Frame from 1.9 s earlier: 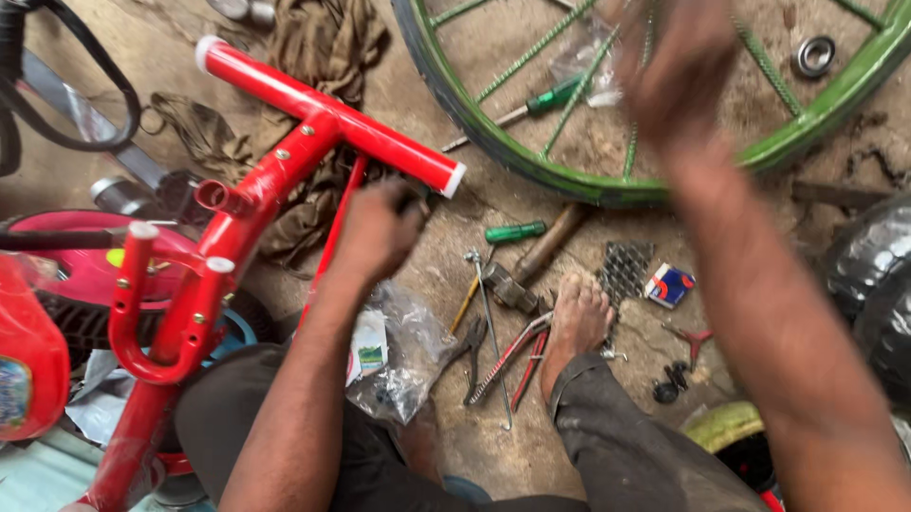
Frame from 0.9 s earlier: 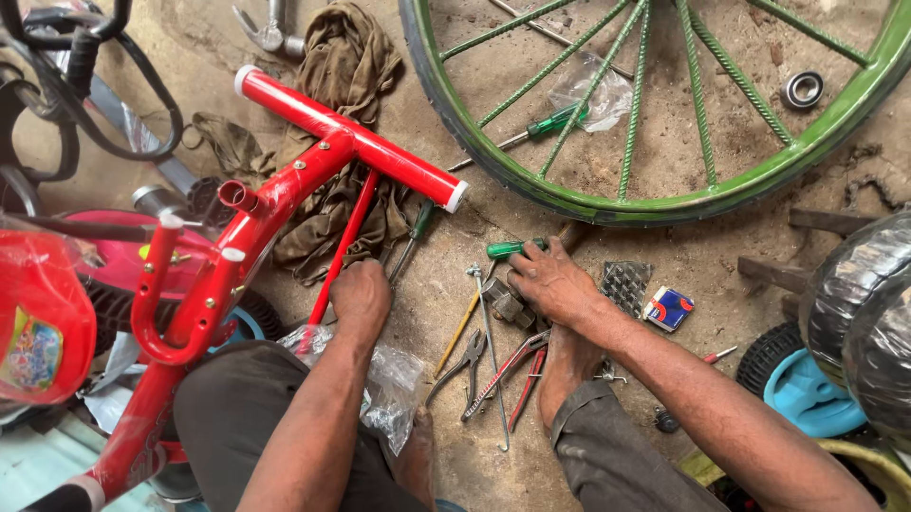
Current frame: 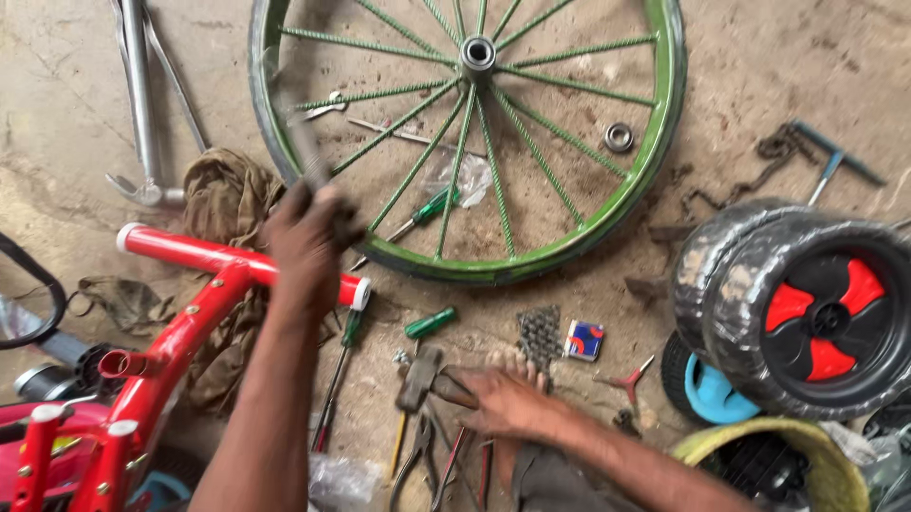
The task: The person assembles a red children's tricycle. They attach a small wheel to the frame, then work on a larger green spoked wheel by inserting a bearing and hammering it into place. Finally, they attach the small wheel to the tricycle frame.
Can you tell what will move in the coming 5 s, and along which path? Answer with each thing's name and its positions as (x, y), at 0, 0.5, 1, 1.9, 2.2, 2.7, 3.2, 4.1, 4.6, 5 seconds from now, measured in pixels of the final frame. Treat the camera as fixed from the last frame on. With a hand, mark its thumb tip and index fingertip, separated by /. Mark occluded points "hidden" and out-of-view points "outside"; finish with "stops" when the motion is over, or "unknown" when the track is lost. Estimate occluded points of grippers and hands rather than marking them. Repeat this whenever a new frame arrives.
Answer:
wooden-handled hammer: (448, 387) (511, 255) (497, 32) (511, 17) (484, 47) (488, 51) (473, 69) outside outside (482, 42)
long silver ring spanner: (302, 139) (480, 59) (473, 64) (475, 65) (468, 78) (465, 87) (466, 99) (468, 72) (470, 62) (465, 70)
left hand: (339, 194)/(342, 189) (454, 98)/(454, 100) (451, 90)/(448, 95) (452, 95)/(447, 101) (454, 101)/(447, 107) (451, 100)/(444, 108) (452, 105)/(447, 111) stops
right hand: (465, 423)/(454, 370) (507, 305)/(523, 268) (497, 98)/(528, 42) (523, 84)/(549, 32) (498, 91)/(513, 35) (495, 102)/(505, 55) (494, 108)/(499, 58) (534, 74)/(557, 20) (526, 79)/(545, 31) (502, 105)/(523, 71)

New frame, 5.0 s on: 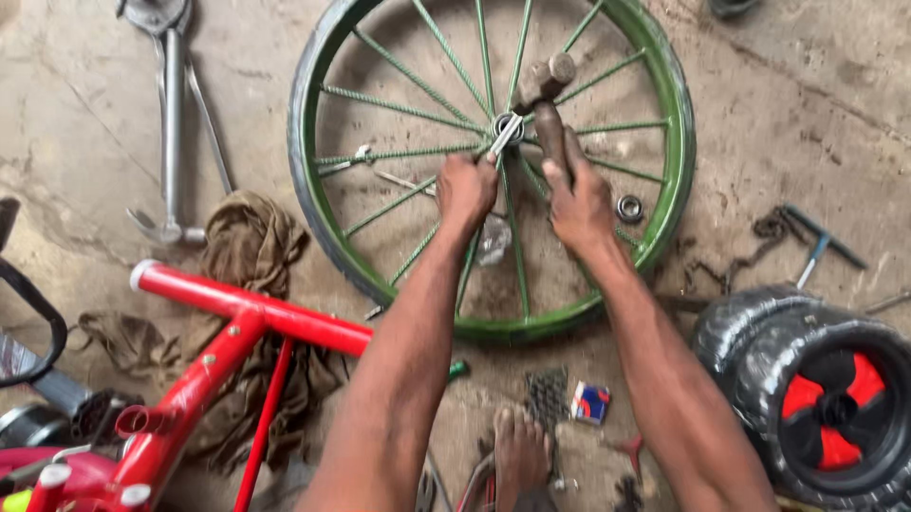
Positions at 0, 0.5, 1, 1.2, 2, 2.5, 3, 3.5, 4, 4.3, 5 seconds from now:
wooden-handled hammer: (549, 125) (542, 138) (557, 149) (596, 117) (551, 147) (547, 147) (540, 139) (549, 147) (541, 153) (566, 146) (549, 136)
long silver ring spanner: (508, 132) (504, 143) (507, 152) (516, 130) (505, 147) (508, 143) (505, 138) (506, 160) (502, 159) (509, 132) (518, 148)
left hand: (492, 166)/(480, 175) (493, 169)/(481, 177) (493, 166)/(486, 174) (495, 167)/(488, 178) (493, 168)/(484, 172) (497, 175)/(490, 182) (498, 171)/(485, 188) (498, 175)/(485, 179) (494, 173)/(489, 187) (490, 164)/(481, 171) (498, 182)/(496, 188)
right hand: (550, 177)/(571, 143) (548, 190)/(571, 152) (553, 188)/(574, 151) (594, 174)/(617, 130) (557, 194)/(572, 158) (564, 168)/(585, 122) (547, 176)/(544, 162) (547, 169)/(564, 133) (549, 182)/(564, 136) (567, 192)/(585, 157) (549, 180)/(560, 146)

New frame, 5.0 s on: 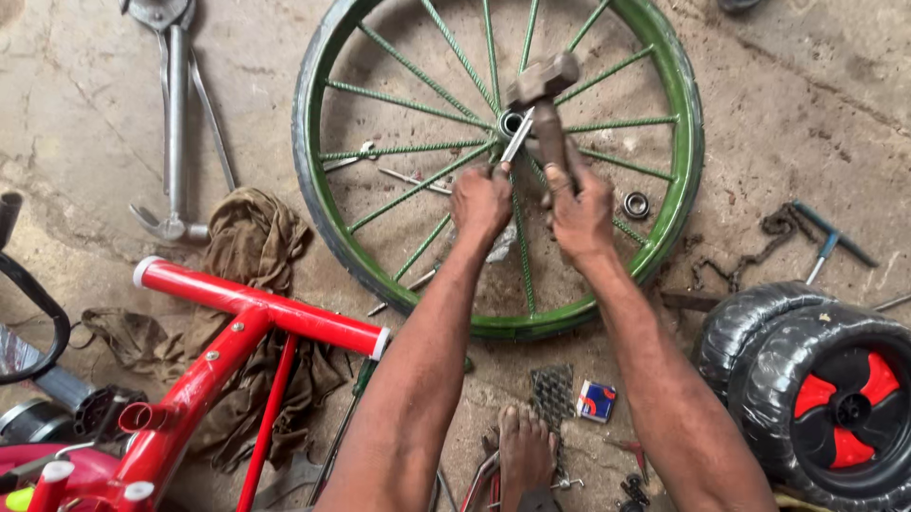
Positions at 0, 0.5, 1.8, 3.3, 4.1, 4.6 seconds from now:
wooden-handled hammer: (549, 125) (558, 156) (515, 157) (541, 154) (519, 117) (598, 347)
long silver ring spanner: (517, 138) (513, 150) (436, 219) (451, 222) (446, 220) (505, 366)
left hand: (496, 172)/(494, 178) (501, 168)/(494, 172) (443, 261)/(438, 265) (451, 265)/(441, 270) (448, 265)/(441, 272) (473, 398)/(462, 396)
right hand: (549, 170)/(560, 135) (560, 201)/(573, 163) (532, 182)/(552, 133) (539, 199)/(549, 192) (526, 164)/(540, 152) (568, 368)/(587, 340)

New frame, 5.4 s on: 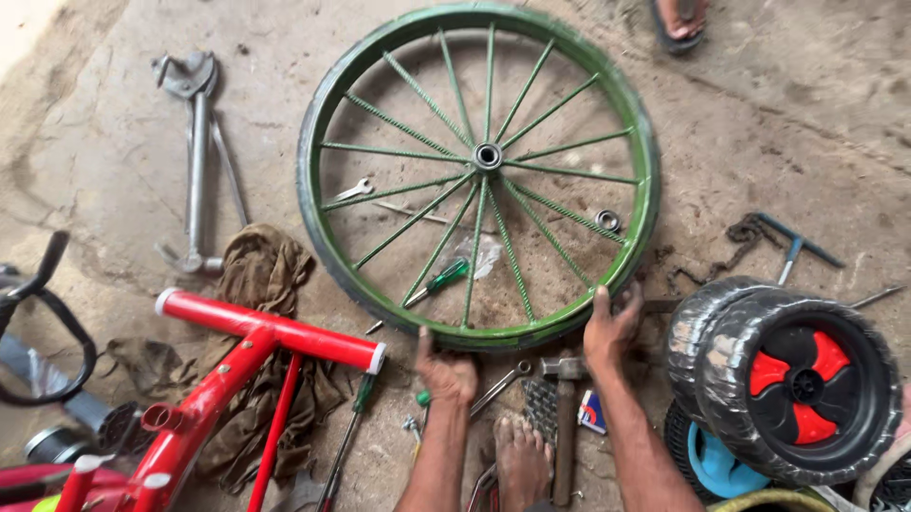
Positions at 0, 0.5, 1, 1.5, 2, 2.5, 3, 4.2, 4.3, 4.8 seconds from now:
green spoked wheel: (483, 168) (378, 97) (469, 77) (550, 8) (551, 4) (505, 107) (473, 181) (479, 158) stops
small clear plastic wrapper: (478, 256) (484, 257) (490, 257) (564, 177) (450, 159) (497, 163) hidden hidden hidden hidden
left hand: (428, 325)/(438, 320) (292, 174)/(265, 141) (533, 332)/(536, 293) (568, 388)/(575, 362) (523, 105)/(531, 75) unknown
right hand: (599, 287)/(633, 283) (548, 236)/(523, 246) (500, 279)/(500, 240) (557, 197)/(567, 182) (464, 184)/(471, 174) (558, 180)/(540, 183) (618, 307)/(592, 303) (605, 183)/(619, 186) (606, 181)/(623, 179) (602, 189)/(633, 184)

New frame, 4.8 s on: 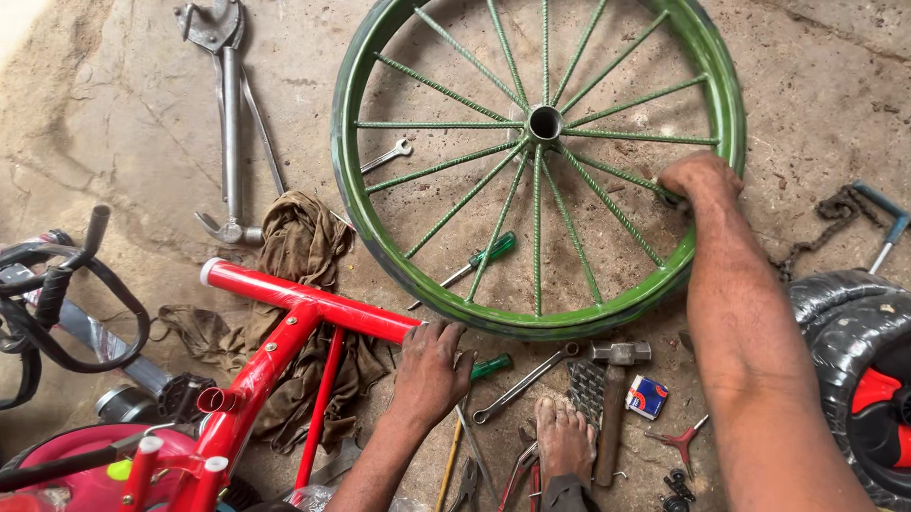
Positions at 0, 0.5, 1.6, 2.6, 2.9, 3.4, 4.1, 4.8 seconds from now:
wooden-handled hammer: (613, 398) (613, 398) (613, 398) (613, 398) (613, 398) (608, 387) (609, 399) (562, 142)
long silver ring spanner: (525, 383) (525, 383) (525, 383) (525, 383) (530, 380) (527, 371) (541, 123) (531, 132)
steel ball bearing: (669, 192) (643, 192) (514, 123) (526, 98) (538, 116) (536, 124) stops
left hand: (469, 355)/(459, 322) (467, 313)/(478, 300) (340, 309)/(364, 308) (462, 387)/(463, 381) (496, 405)/(500, 389) (496, 381)/(484, 382) (507, 158)/(502, 153) (511, 156)/(507, 158)
right hand: (672, 172)/(711, 166) (620, 199)/(639, 187) (533, 119)/(528, 116) (519, 114)/(536, 94) (517, 130)/(556, 80) (595, 388)/(627, 374) (584, 384)/(606, 367) (567, 179)/(584, 130)

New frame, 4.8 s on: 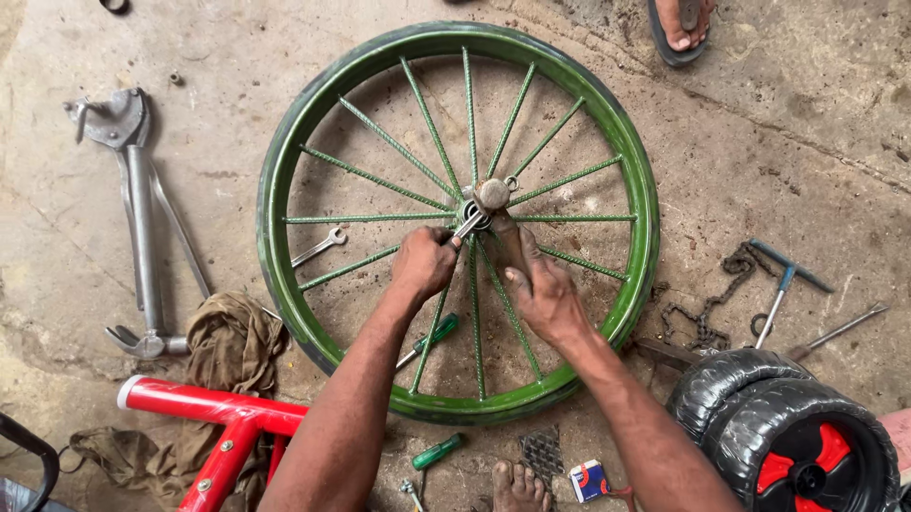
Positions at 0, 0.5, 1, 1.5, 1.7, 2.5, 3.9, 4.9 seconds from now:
wooden-handled hammer: (505, 235) (513, 239) (597, 242) (549, 223) (564, 247) (515, 215) (509, 237) (568, 256)
right hand: (513, 266)/(524, 220) (518, 271)/(533, 226) (561, 289)/(581, 244) (550, 267)/(571, 218) (549, 282)/(573, 237) (523, 251)/(544, 208) (520, 272)/(533, 224) (546, 292)/(553, 261)

